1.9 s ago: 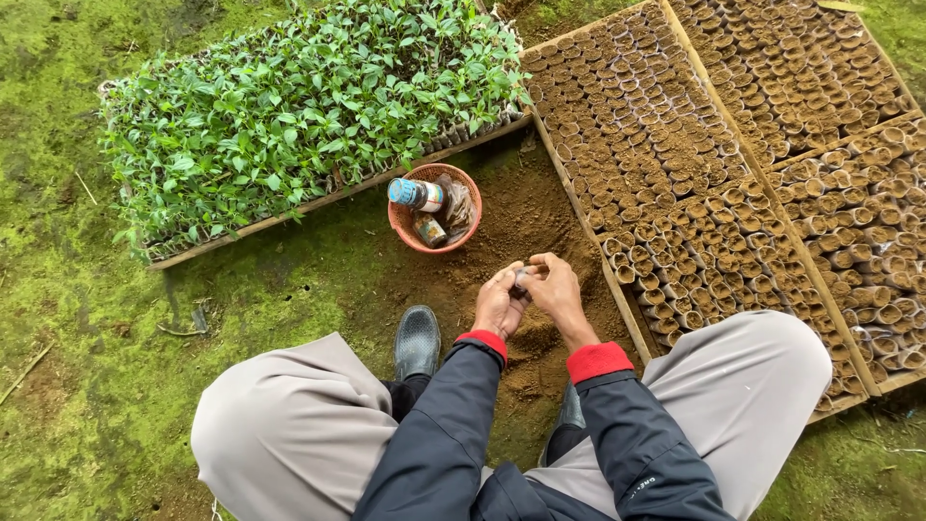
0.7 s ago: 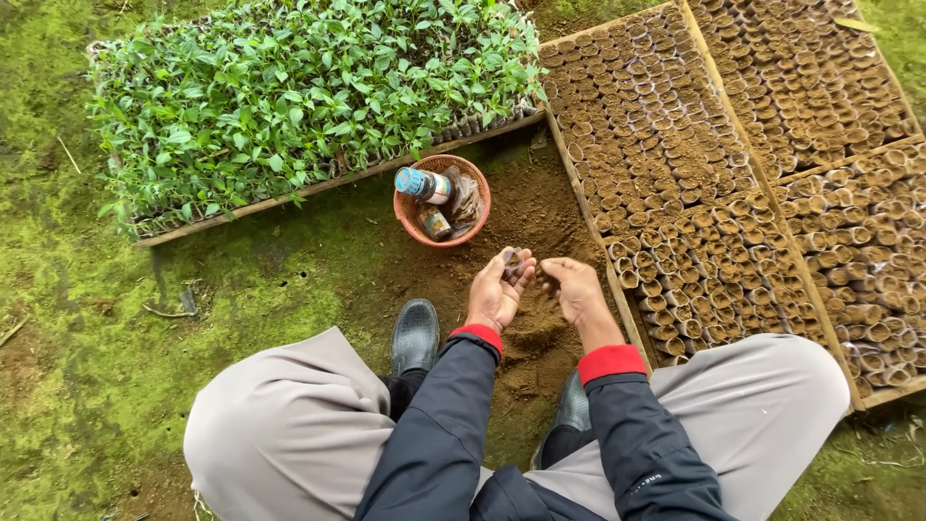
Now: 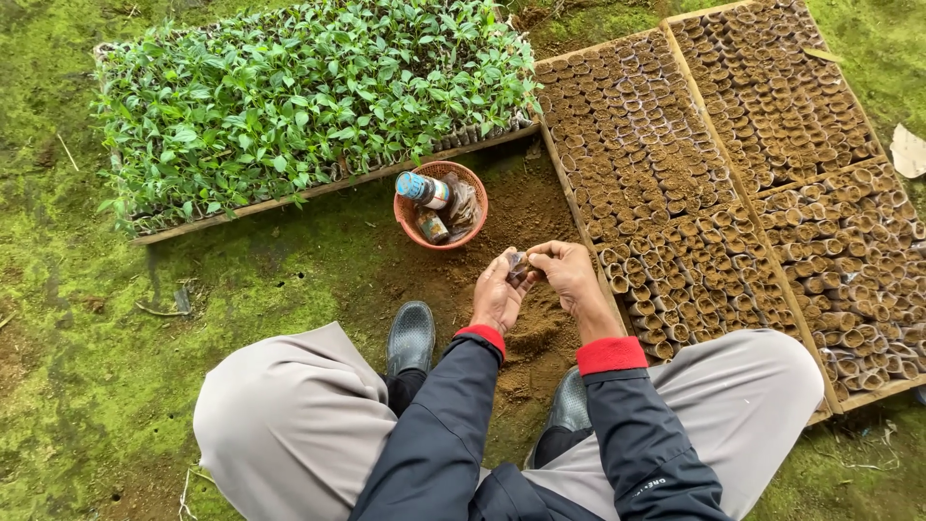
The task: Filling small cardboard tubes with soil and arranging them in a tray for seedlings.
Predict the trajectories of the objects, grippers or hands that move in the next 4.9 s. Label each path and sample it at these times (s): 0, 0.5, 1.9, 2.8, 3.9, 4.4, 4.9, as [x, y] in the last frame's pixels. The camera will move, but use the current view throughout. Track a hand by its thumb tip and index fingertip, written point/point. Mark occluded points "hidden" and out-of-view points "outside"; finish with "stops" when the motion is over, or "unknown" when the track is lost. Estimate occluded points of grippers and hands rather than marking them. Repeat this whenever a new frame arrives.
right hand: [532, 256]/[530, 250] [531, 254]/[529, 248] [538, 258]/[529, 249] [532, 264]/[523, 253] [543, 257]/[527, 244] [526, 274]/[520, 270] [548, 287]/[564, 262]

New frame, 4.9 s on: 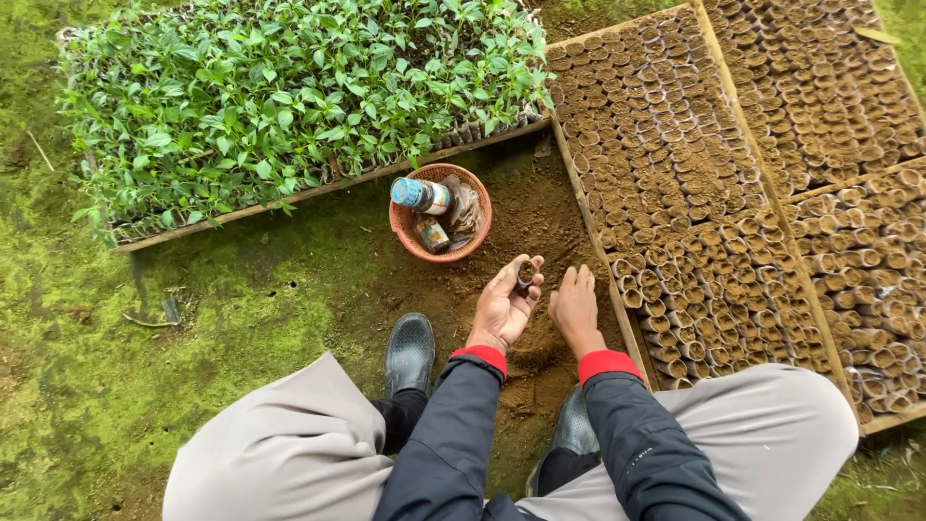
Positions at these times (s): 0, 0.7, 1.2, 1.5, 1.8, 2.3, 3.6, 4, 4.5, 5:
small plastic seedling tube: [525, 274] [516, 270] [531, 280] [532, 287] [536, 288] [539, 295] [530, 289] [518, 282] [508, 275] [519, 273]
left hand: [510, 267]/[521, 255] [496, 259]/[515, 251] [511, 268]/[525, 262] [514, 272]/[527, 266] [518, 274]/[531, 266] [522, 275]/[535, 269] [512, 275]/[528, 271] [496, 276]/[515, 273] [490, 270]/[506, 263] [498, 265]/[514, 259]
right hand: [555, 294]/[573, 268] [528, 319]/[526, 313] [550, 274]/[546, 268] [550, 284]/[546, 275] [555, 290]/[549, 277] [555, 297]/[540, 281] [550, 291]/[541, 279] [558, 281]/[558, 272] [505, 333]/[513, 304] [556, 273]/[558, 263]

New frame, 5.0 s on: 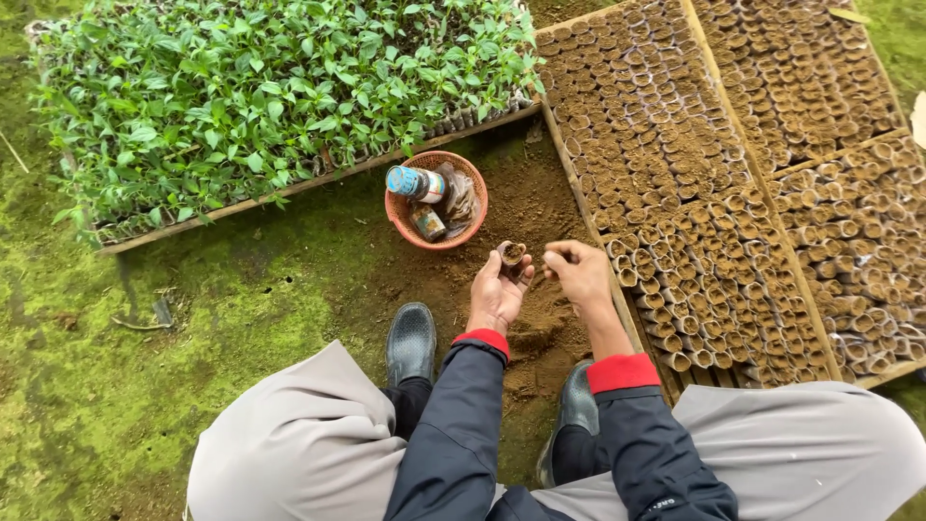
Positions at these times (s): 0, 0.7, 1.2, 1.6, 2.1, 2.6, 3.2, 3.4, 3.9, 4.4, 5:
small plastic seedling tube: [512, 256] [537, 267] [582, 295] [639, 322] [638, 319] [629, 315] hidden hidden hidden hidden hidden
left hand: [490, 250]/[506, 243] [515, 255]/[531, 249] [567, 273]/[581, 274] [630, 297]/[631, 306] [633, 305]/[623, 311] [633, 303]/[622, 308] [611, 307]/[603, 315] [605, 308]/[600, 317] [580, 310]/[575, 319] [513, 298]/[521, 309] [456, 266]/[466, 267]
right hand: [548, 254]/[550, 243] [534, 262]/[540, 251] [593, 290]/[589, 279] [654, 315]/[655, 308] [652, 312]/[650, 307] [636, 312]/[635, 311] [642, 315]/[642, 318] [642, 316]/[642, 322] [636, 308]/[636, 313] [613, 305]/[616, 301] [490, 226]/[488, 222]

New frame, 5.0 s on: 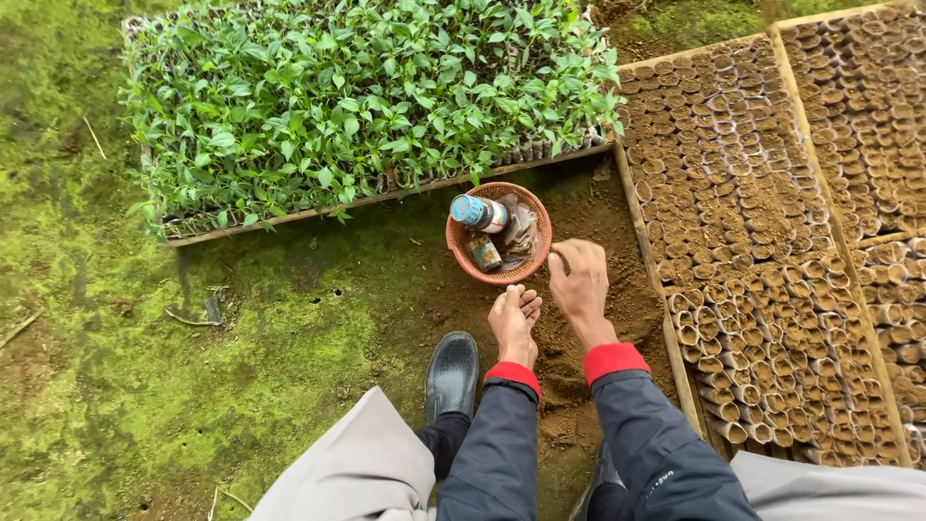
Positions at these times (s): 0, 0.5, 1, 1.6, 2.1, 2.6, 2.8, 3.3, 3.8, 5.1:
small clear plastic seedling sleeve: hidden [540, 226] [595, 278] [581, 305] [579, 303] [569, 307] [571, 311] [568, 298] [575, 291] [564, 315]
left hand: [512, 286]/[521, 288] [512, 280]/[523, 281] [584, 283]/[587, 290] [609, 322]/[603, 324] [603, 324]/[593, 329] [589, 313]/[577, 328] [595, 318]/[580, 333] [573, 313]/[568, 325] [552, 302]/[551, 302] [557, 304]/[558, 301]
right hand: [553, 253]/[552, 248] [542, 237]/[540, 227] [620, 296]/[619, 291] [625, 330]/[626, 326] [621, 320]/[617, 320] [603, 340]/[606, 322] [598, 339]/[598, 330] [594, 321]/[591, 320] [586, 316]/[586, 315] [594, 328]/[590, 322]

